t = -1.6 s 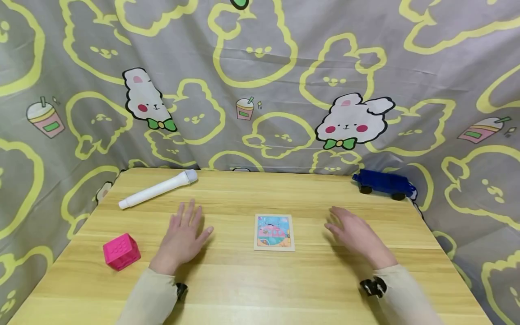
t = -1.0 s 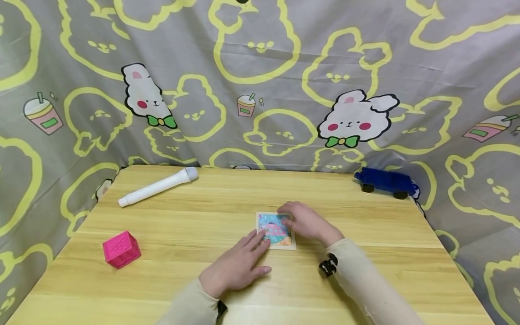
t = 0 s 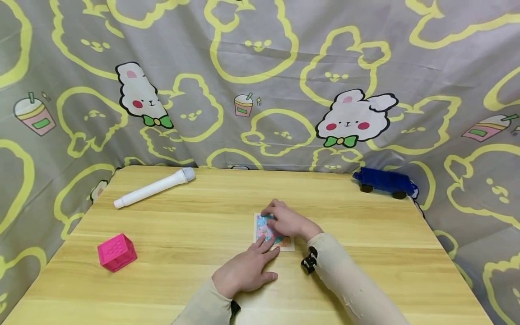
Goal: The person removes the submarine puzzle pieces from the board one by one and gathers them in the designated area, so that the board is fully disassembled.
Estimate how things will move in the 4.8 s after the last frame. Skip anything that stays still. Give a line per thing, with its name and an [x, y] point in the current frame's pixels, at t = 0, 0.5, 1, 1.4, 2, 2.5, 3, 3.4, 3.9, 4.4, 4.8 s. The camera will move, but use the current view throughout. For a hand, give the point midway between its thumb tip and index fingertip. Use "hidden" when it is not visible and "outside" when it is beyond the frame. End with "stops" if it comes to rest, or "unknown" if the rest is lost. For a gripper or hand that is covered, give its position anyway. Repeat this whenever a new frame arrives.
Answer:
blue and purple corner puzzle piece: [262, 221] [262, 220] [263, 219] [266, 218] [309, 202] stops
right hand: [264, 219] [264, 217] [263, 216] [267, 213] [313, 199] [314, 196] [282, 212] [267, 221] [267, 222] [271, 218] [272, 215]

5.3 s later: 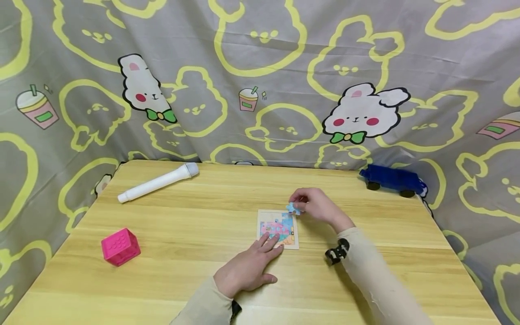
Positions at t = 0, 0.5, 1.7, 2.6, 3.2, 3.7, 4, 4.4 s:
light blue edge puzzle piece: [293, 209] [333, 199] [336, 197] stops
light blue corner puzzle piece: [288, 219] [288, 219] [288, 219] [288, 219] [288, 218] [287, 216] [289, 215] [304, 209]
right hand: [293, 205] [334, 196] [340, 195] [291, 218] [285, 221] [286, 214] [288, 210] [305, 204]

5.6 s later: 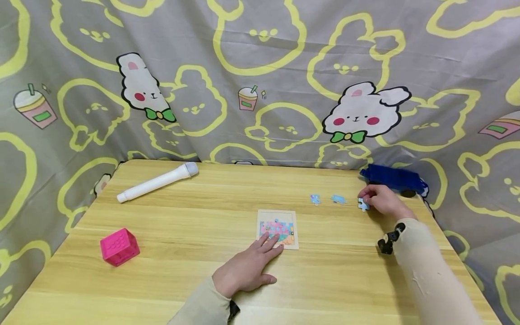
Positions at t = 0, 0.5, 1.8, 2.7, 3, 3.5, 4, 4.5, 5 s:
pink edge puzzle piece: [266, 227] [266, 227] [266, 227] [271, 220] [291, 215] [316, 216] stops
right hand: [364, 199] [356, 190] [268, 223] [274, 215] [294, 210] [319, 213] [323, 208] [307, 210] [280, 224]

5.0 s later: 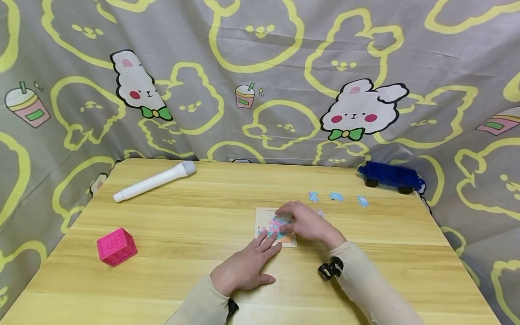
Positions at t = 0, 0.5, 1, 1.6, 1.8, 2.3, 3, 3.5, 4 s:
pink cross-shaped puzzle piece: [275, 225] [275, 225] [276, 223] [277, 223] [278, 221] [301, 215] [339, 214] stops
right hand: [278, 222] [275, 221] [275, 220] [275, 219] [276, 216] [302, 210] [341, 209] [344, 210] [339, 203]

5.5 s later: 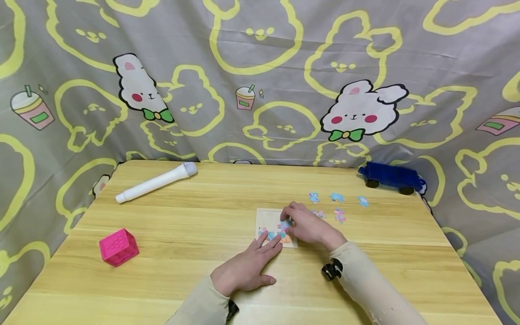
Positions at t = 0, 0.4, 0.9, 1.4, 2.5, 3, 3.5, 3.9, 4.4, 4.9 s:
pink and blue puzzle piece: [285, 226] [285, 226] [285, 226] [285, 226] [287, 220] [318, 213] [359, 217] [366, 217] [368, 214] hidden
right hand: [284, 227] [283, 227] [284, 225] [284, 224] [286, 219] [317, 209] [359, 214] [367, 215] [370, 211] [359, 206]

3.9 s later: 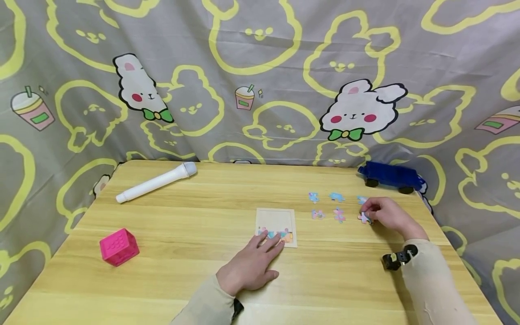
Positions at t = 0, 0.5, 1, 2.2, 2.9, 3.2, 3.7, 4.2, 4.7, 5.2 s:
orange and blue corner puzzle piece: [261, 232] [261, 232] [261, 232] [261, 232] [264, 234] [264, 234] [264, 234] [265, 235] [277, 224] [319, 232]
right hand: [367, 214] [370, 210] [359, 205] [275, 225] [267, 229] [266, 229] [265, 228] [266, 230] [278, 219] [322, 225]

